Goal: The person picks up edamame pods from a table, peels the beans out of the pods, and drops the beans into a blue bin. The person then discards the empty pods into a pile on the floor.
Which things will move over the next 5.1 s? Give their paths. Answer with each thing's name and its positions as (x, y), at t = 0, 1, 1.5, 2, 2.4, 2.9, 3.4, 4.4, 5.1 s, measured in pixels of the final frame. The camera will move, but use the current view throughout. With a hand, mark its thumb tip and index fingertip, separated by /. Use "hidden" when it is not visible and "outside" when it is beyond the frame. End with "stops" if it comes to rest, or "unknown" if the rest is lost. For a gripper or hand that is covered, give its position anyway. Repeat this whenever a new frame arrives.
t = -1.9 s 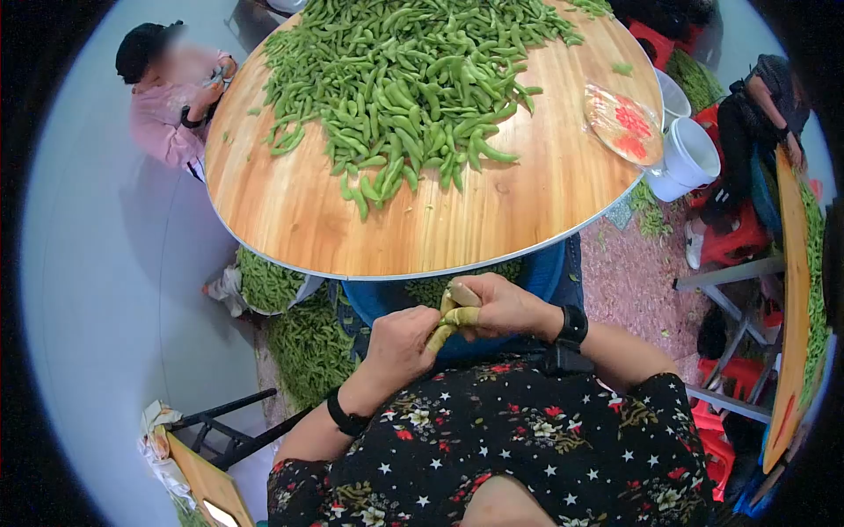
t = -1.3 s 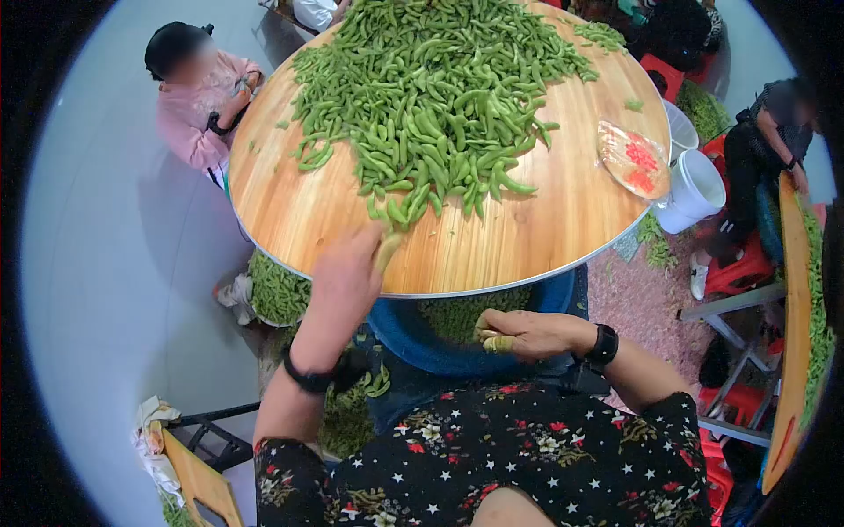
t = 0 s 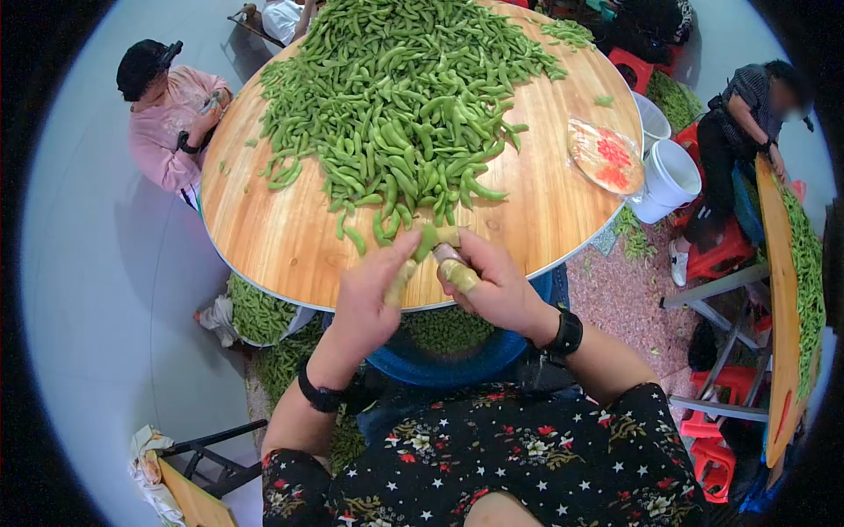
small wooden-handled knife: (447, 256) (455, 278) (472, 302) (467, 300) (465, 298) (471, 309) (461, 300) (480, 295) (489, 299)
green edamame pod: (426, 242) (438, 266) (436, 278) (446, 297) (453, 308) (444, 309) (451, 332) (439, 312) (409, 285)
left hand: (411, 268)/(421, 236) (424, 288)/(430, 251) (428, 296)/(424, 277) (440, 319)/(437, 304) (453, 333)/(447, 318) (430, 331)/(429, 322) (434, 343)/(436, 340) (438, 326)/(437, 312) (416, 303)/(424, 286)
right hand: (443, 261)/(435, 260) (449, 278)/(438, 281) (454, 281)/(443, 286) (452, 306)/(456, 307) (449, 306)/(452, 307) (455, 320)/(453, 305) (446, 317)/(461, 324) (453, 316)/(456, 297) (464, 285)/(454, 293)

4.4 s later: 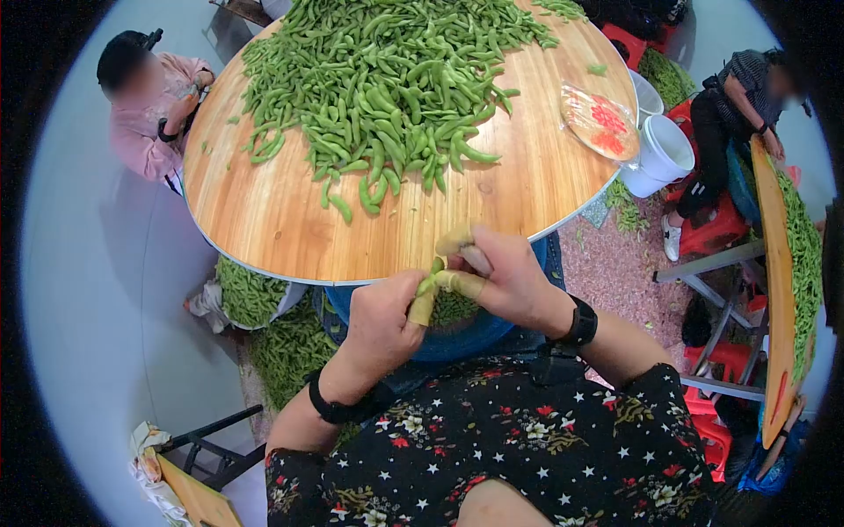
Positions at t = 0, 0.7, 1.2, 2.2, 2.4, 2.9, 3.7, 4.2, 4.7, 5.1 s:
small wooden-handled knife: (475, 258) (484, 263) (471, 259) (445, 252) (446, 255) (467, 288) (461, 255) (439, 281) (444, 298) (424, 252)
green edamame pod: (431, 278) (398, 250) hidden hidden hidden hidden hidden hidden hidden hidden
green edamame pod: (342, 207) (342, 207) (364, 217) (420, 245) (422, 245) (430, 263) (444, 267) (369, 333) hidden hidden
green edamame pod: hidden hidden hidden (331, 206) (331, 206) (331, 206) (331, 206) (331, 206) (336, 215) (399, 260)
left hand: (431, 294)/(429, 279) (406, 269)/(414, 251) (364, 240)/(349, 213) (411, 271)/(413, 228) (413, 270)/(416, 228) (418, 274)/(427, 251) (431, 279)/(435, 261) (361, 343)/(361, 325) (336, 223)/(332, 210) (400, 281)/(389, 255)
right hand: (447, 282)/(449, 262) (457, 248)/(447, 258) outside (441, 258)/(444, 275) (443, 259)/(444, 271) (445, 260)/(430, 263) (447, 279)/(459, 256) (453, 288)/(446, 276) (446, 312)/(439, 300) (410, 267)/(407, 260)

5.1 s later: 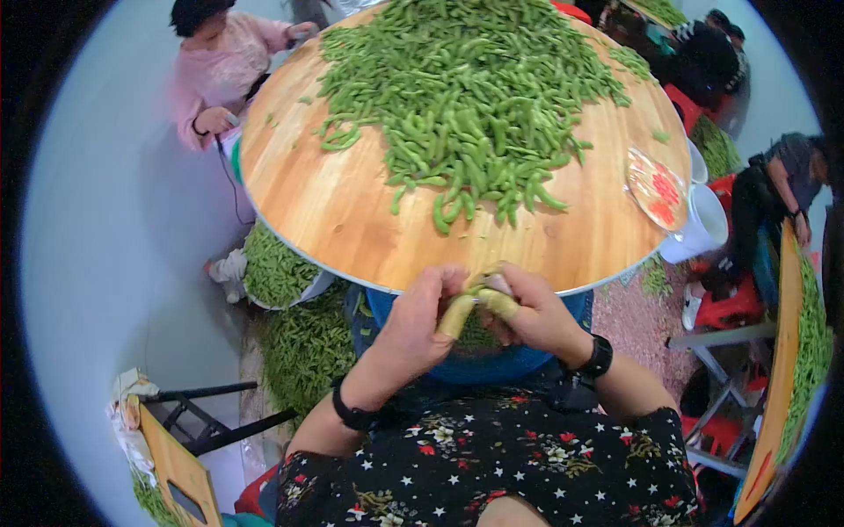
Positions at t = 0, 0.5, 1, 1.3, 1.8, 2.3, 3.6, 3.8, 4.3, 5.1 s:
small wooden-handled knife: (496, 282) (462, 301) (499, 293) (526, 331) (525, 327) (538, 285) (532, 272) (519, 277) (507, 341) (520, 283)
green edamame pod: (472, 285) (409, 276) (478, 282) (504, 300) (503, 286) (518, 282) (506, 284) (508, 286) (447, 344) hidden
left hand: (467, 304)/(463, 277) (416, 290)/(421, 270) (467, 302)/(476, 259) (491, 316)/(504, 279) (492, 300)/(498, 287) (496, 299)/(507, 281) (493, 285)/(497, 280) (496, 294)/(504, 274) (423, 347)/(441, 330) (429, 192)/(436, 175)
right hand: (481, 294)/(476, 286) (465, 299)/(462, 314) (496, 299)/(494, 314) (514, 304)/(503, 309) (511, 297)/(499, 301) (516, 292)/(515, 286) (508, 289)/(517, 280) (510, 286)/(520, 279) (514, 349)/(504, 340) (518, 293)/(507, 300)

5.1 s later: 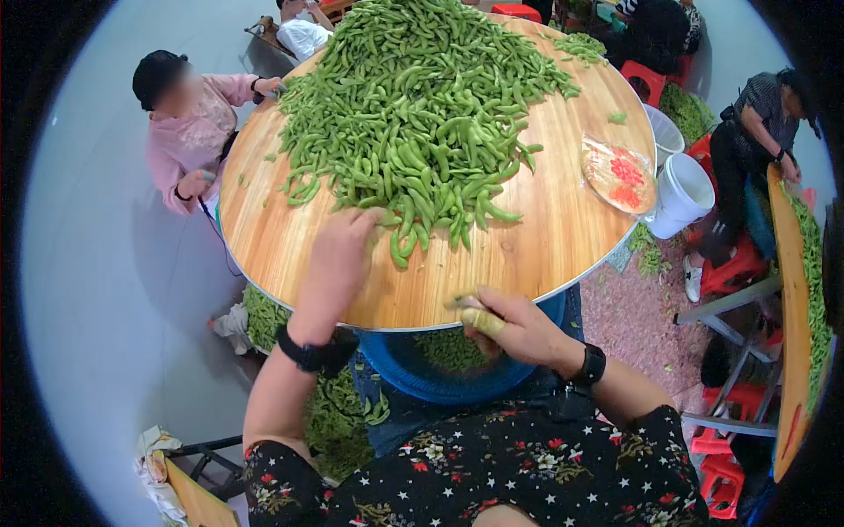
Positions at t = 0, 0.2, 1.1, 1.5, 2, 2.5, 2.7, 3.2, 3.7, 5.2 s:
small wooden-handled knife: (470, 304) (457, 284) (466, 306) (482, 329) (480, 310) (456, 324) (458, 344) (480, 326) (478, 288) (496, 307)
green edamame pod: (388, 220) (421, 255) (448, 295) (454, 299) (458, 304) (456, 340) (382, 369) hidden hidden hidden
green edamame pod: hidden hidden hidden hidden hidden hidden hidden (410, 233) (456, 274) (468, 319)
left hand: (377, 233)/(380, 216) (407, 277)/(416, 250) (441, 319)/(448, 281) (446, 325)/(446, 297) (441, 318)/(447, 300) (448, 365)/(454, 337) (373, 372)/(376, 356) (411, 225)/(407, 216) (443, 298)/(452, 264) (453, 327)/(456, 317)
right hand: (468, 315)/(462, 322) (456, 290)/(445, 300) (460, 307)/(451, 302) (463, 307)/(453, 314) (465, 316)/(477, 301) (463, 340)/(464, 330) (466, 358)/(463, 346) (477, 344)/(472, 339) (475, 294)/(468, 299) (473, 320)/(495, 307)

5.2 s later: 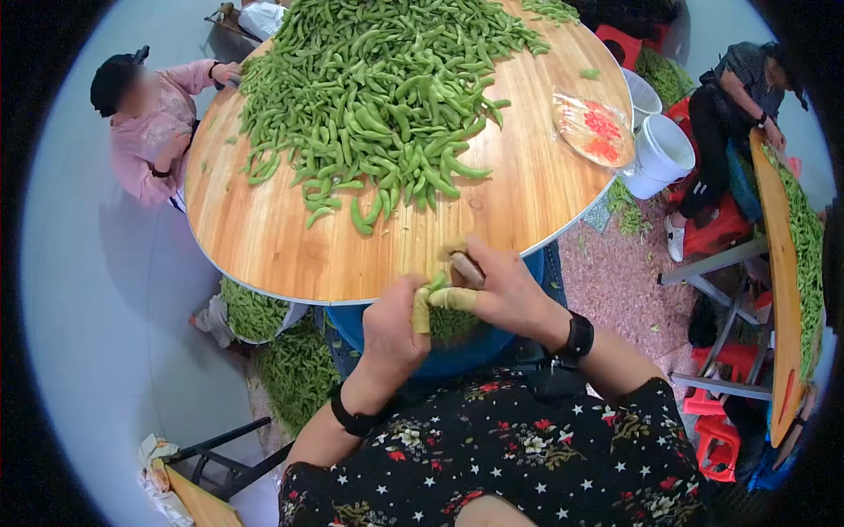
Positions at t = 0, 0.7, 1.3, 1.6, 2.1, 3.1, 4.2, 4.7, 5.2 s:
small wooden-handled knife: (466, 269) (443, 303) (426, 279) (424, 264) (447, 256) (462, 241) (440, 283) (471, 223) (423, 254)
green edamame pod: (437, 283) (433, 310) (416, 285) (412, 276) (434, 286) (421, 263) hidden hidden hidden
green edamame pod: hidden hidden hidden hidden hidden hidden hidden (448, 205) (401, 243)
left hand: (422, 294)/(424, 282) (428, 317)/(414, 304) (412, 300)/(395, 274) (407, 283)/(401, 276) (395, 323)/(398, 306) (401, 319)/(406, 310) (415, 219)/(423, 195) (440, 229)/(441, 194) (392, 275)/(393, 231)
right hand: (441, 285)/(465, 268) (444, 317)/(444, 303) (431, 291)/(428, 279) (427, 276)/(426, 263) (438, 278)/(440, 270) (439, 259)/(433, 258) (434, 292)/(429, 289) (468, 228)/(449, 221) (419, 264)/(412, 264)

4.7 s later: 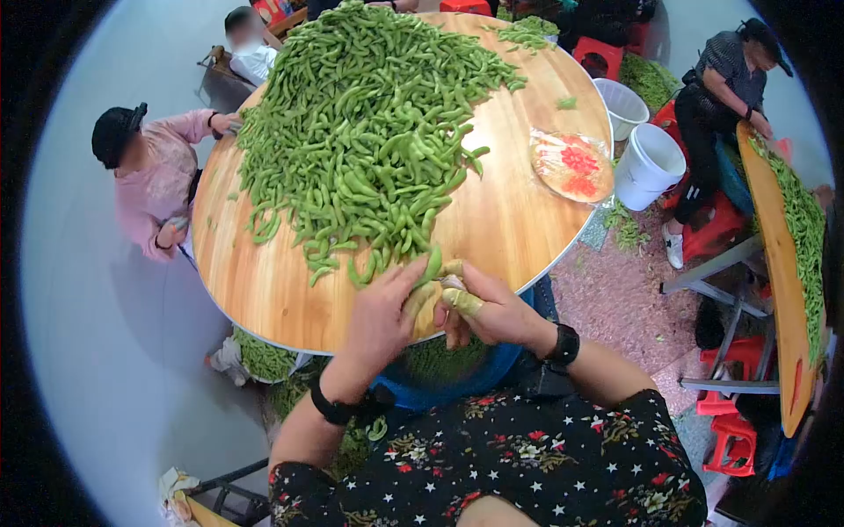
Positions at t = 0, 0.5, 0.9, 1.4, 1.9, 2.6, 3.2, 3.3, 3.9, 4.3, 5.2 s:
small wooden-handled knife: (451, 283) (410, 315) (433, 349) (421, 323) (432, 319) (426, 311) (424, 315) (424, 318) (440, 351) stops
green edamame pod: (430, 267) (390, 306) (403, 326) (402, 320) (410, 332) hidden hidden hidden hidden hidden hidden
green edamame pod: hidden hidden hidden hidden hidden (385, 314) (405, 306) (406, 311) (406, 333) (411, 333) (429, 356)
left hand: (424, 290)/(423, 258) (385, 334)/(383, 297) (399, 351)/(394, 316) (398, 342)/(394, 323) (405, 351)/(402, 334) (387, 327)/(387, 290) (400, 322)/(401, 286) (400, 327)/(402, 290) (411, 350)/(400, 321) (408, 348)/(400, 326) (429, 371)/(427, 354)
right hand: (447, 290)/(432, 282) (406, 325)/(401, 323) (410, 332)/(399, 332) (414, 332)/(412, 332) (416, 346)/(420, 330) (421, 316)/(419, 319) (418, 321)/(416, 324) (417, 323)/(417, 326) (416, 329)/(413, 339) (421, 335)/(421, 341) (438, 360)/(443, 363)

